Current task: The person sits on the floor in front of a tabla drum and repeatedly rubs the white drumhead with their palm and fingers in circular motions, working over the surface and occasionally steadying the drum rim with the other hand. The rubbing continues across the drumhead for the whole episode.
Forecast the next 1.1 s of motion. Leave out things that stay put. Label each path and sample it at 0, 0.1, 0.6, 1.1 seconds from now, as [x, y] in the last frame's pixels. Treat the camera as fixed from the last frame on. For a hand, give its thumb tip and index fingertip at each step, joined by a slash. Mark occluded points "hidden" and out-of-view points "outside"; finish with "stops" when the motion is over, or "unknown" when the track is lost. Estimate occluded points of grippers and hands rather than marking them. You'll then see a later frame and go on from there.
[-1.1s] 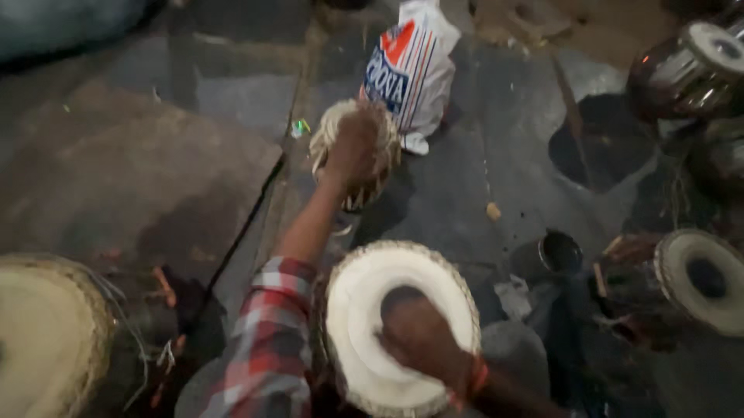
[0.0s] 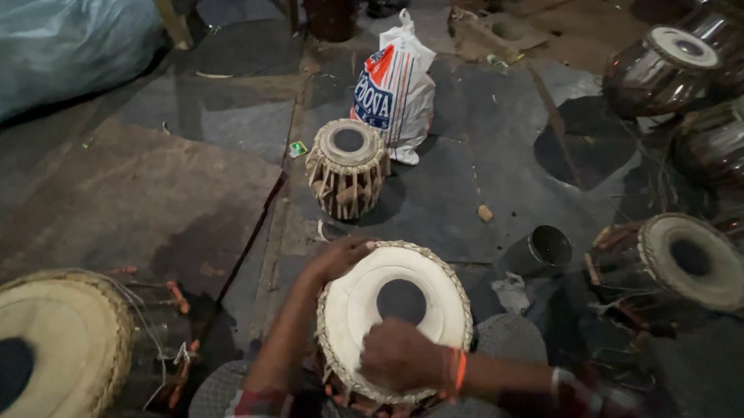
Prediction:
right hand: [371, 347]/[382, 340] [375, 323]/[386, 318] [383, 289]/[394, 285] [385, 307]/[392, 296]

